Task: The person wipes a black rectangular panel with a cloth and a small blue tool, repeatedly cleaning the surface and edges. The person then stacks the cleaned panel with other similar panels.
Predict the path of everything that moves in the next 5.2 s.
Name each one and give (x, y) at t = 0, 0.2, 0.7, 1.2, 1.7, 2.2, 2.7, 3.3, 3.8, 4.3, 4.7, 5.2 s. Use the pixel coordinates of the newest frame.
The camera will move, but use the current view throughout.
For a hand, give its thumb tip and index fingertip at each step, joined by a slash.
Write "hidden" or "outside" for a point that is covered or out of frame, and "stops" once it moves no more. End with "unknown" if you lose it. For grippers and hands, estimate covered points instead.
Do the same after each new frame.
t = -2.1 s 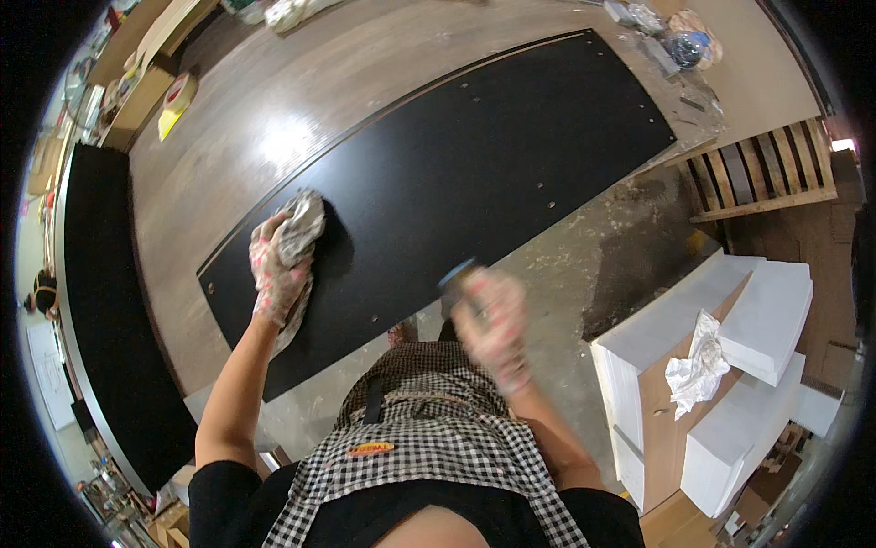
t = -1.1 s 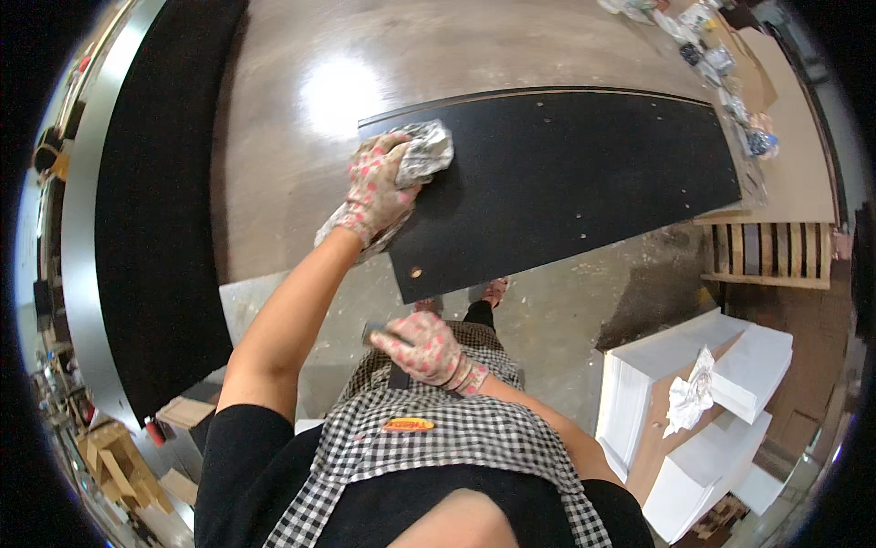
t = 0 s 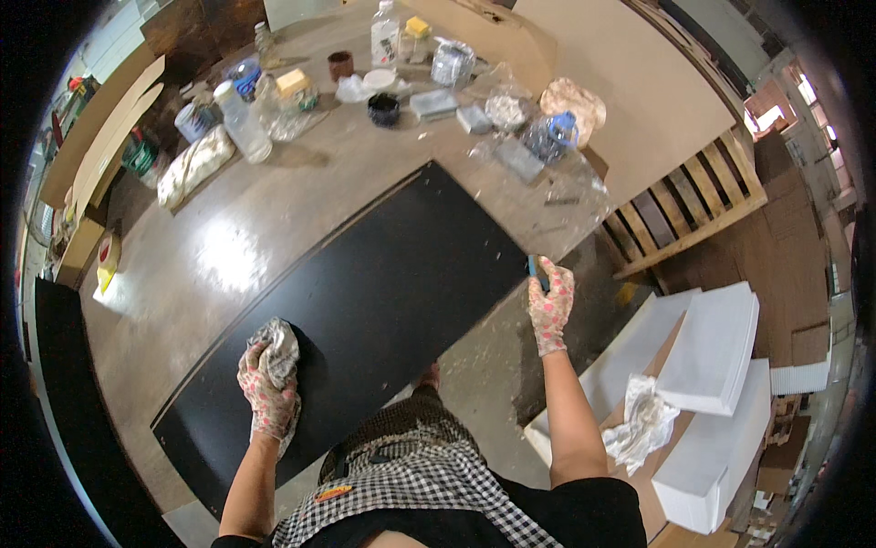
stained grey-white cloth: (278, 356) (281, 351) (282, 354) (334, 314) (154, 446) (206, 537) (302, 421) (295, 387) (397, 194) (331, 254) (473, 224) (336, 372)
small blue tool: (537, 271) (542, 204) (500, 111) stops
left hand: (286, 377)/(272, 350) (296, 369)/(280, 342) (302, 372)/(283, 345) (360, 335)/(337, 288) (149, 439)/(142, 436) (205, 528)/(199, 529) (339, 434)/(309, 403) (332, 409)/(304, 372) (430, 219)/(423, 179) (361, 284)/(343, 247) (497, 264)/(504, 225) (376, 418)/(365, 372)
right hand: (532, 281)/(544, 258) (541, 213)/(550, 192) (507, 110)/(511, 101) (384, 274)/(370, 241) (407, 269)/(389, 246) (410, 254)/(389, 236) (401, 264)/(381, 246) (471, 273)/(461, 255) (556, 348)/(556, 335) (528, 337)/(525, 322) (545, 370)/(543, 357) (484, 338)/(476, 326)

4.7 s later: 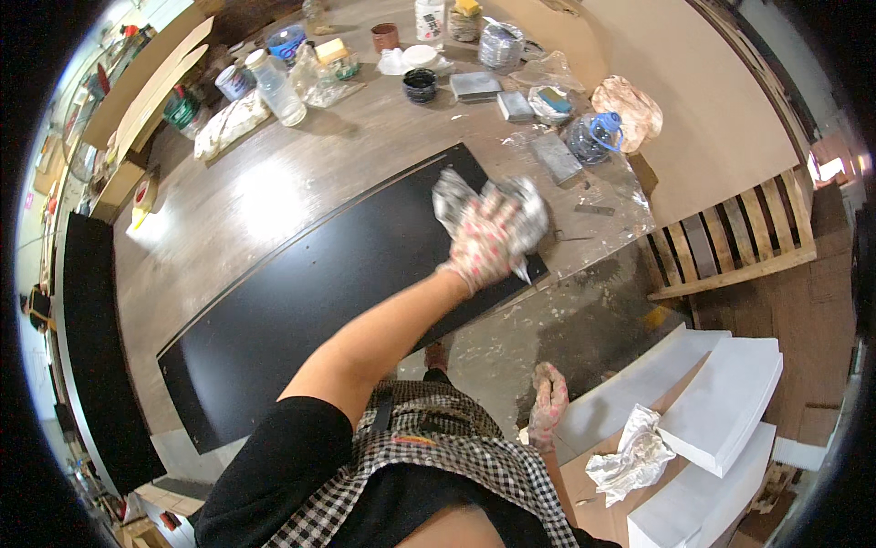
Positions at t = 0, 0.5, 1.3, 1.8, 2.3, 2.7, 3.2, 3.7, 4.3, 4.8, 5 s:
black rectangular panel: (349, 281) (349, 281) (349, 281) (349, 281) (349, 281) (349, 281) (355, 293) (345, 306) (294, 336) (162, 379) (137, 404)
stained grey-white cloth: (495, 215) (332, 338) (188, 375) (465, 263) (256, 344) (251, 325) (258, 370) (473, 382) (402, 395) (169, 418) (138, 396)
left hand: (514, 262)/(528, 221) (360, 389)/(358, 343) (205, 375)/(189, 358) (364, 315)/(372, 290) (192, 423)/(186, 413) (202, 448)/(203, 439) (203, 429)/(204, 418) (178, 415)/(185, 410) (167, 488)/(177, 501) outside outside
right hand: (544, 381)/(545, 368) (484, 335)/(479, 322) (362, 381)/(344, 376) (448, 293)/(465, 252) (266, 375)/(245, 352) (255, 345)/(241, 317) (274, 402)/(259, 382) (489, 362)/(473, 359) (383, 350)/(369, 347) (151, 397)/(137, 381) (104, 377)/(107, 369)

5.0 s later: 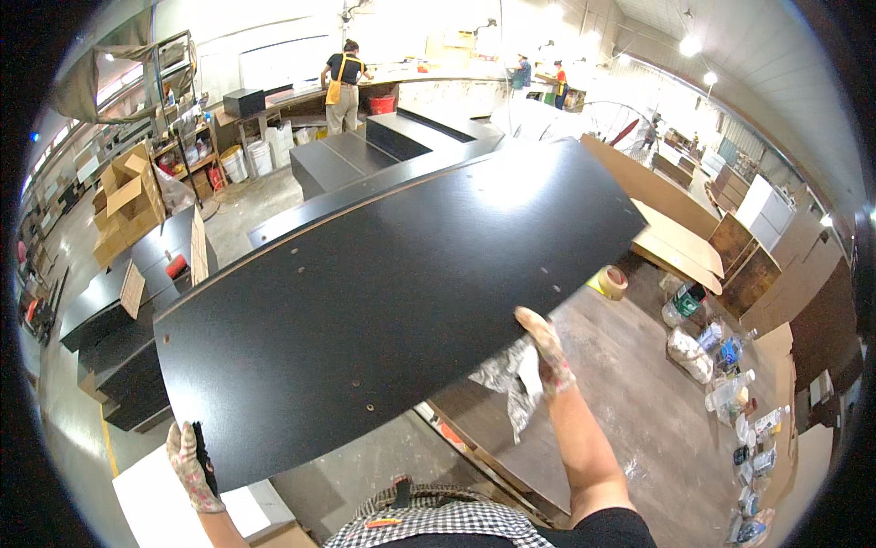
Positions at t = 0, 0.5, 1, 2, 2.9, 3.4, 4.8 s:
black rectangular panel: (397, 308) (396, 244) (423, 216) (398, 212) (405, 215) stops
stained grey-white cloth: (511, 379) (470, 279) (464, 260) (454, 374) (376, 334) (462, 347) (502, 377)
left hand: (182, 417)/(177, 420) (194, 368)/(198, 373) (253, 298)/(249, 286) (277, 273)/(254, 264) (240, 222)/(241, 227) (216, 302)/(226, 301) (378, 518)/(397, 528)
right hand: (516, 315)/(508, 308) (465, 233)/(453, 244) (477, 213)/(474, 225) (460, 339)/(453, 346) (355, 290)/(367, 297) (469, 335)/(462, 333) (469, 534)/(464, 534)

